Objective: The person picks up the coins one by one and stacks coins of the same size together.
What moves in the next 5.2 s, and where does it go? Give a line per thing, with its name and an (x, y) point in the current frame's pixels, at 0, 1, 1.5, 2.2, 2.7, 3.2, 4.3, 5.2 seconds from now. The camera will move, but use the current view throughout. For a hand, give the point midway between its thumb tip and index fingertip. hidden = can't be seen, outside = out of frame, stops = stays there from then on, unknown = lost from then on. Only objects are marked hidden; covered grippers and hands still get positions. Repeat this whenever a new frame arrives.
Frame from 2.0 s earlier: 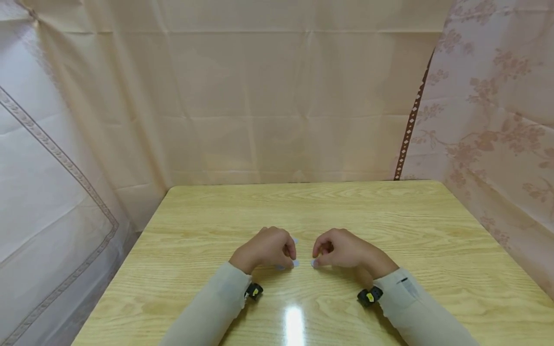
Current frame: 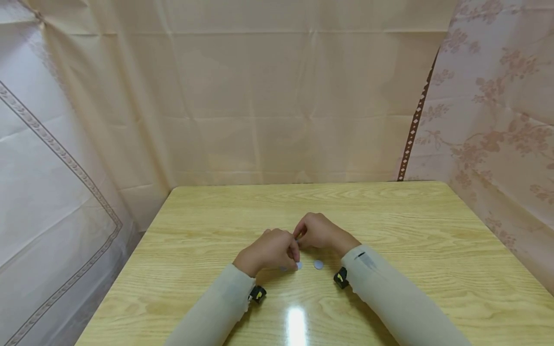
small silver coin: hidden (302, 242) (304, 242) (310, 241) (315, 240) (317, 242) (309, 259) (306, 264)
right hand: (295, 243) (303, 243) (305, 243) (305, 245) (313, 242) (316, 243) (308, 260) (305, 268)

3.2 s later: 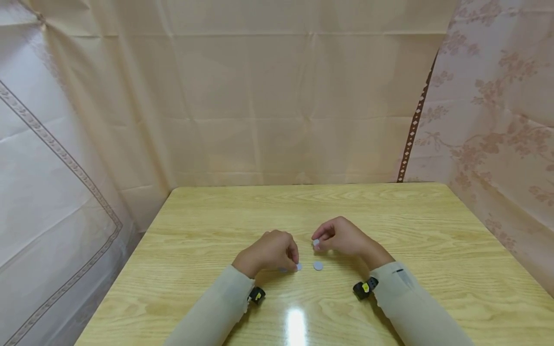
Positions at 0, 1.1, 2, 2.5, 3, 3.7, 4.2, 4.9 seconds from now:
small silver coin: (316, 243) (309, 259) (306, 265) stops
right hand: (315, 244) (308, 261) (305, 269) (304, 270) (304, 270) (304, 270) (305, 269) (309, 268)

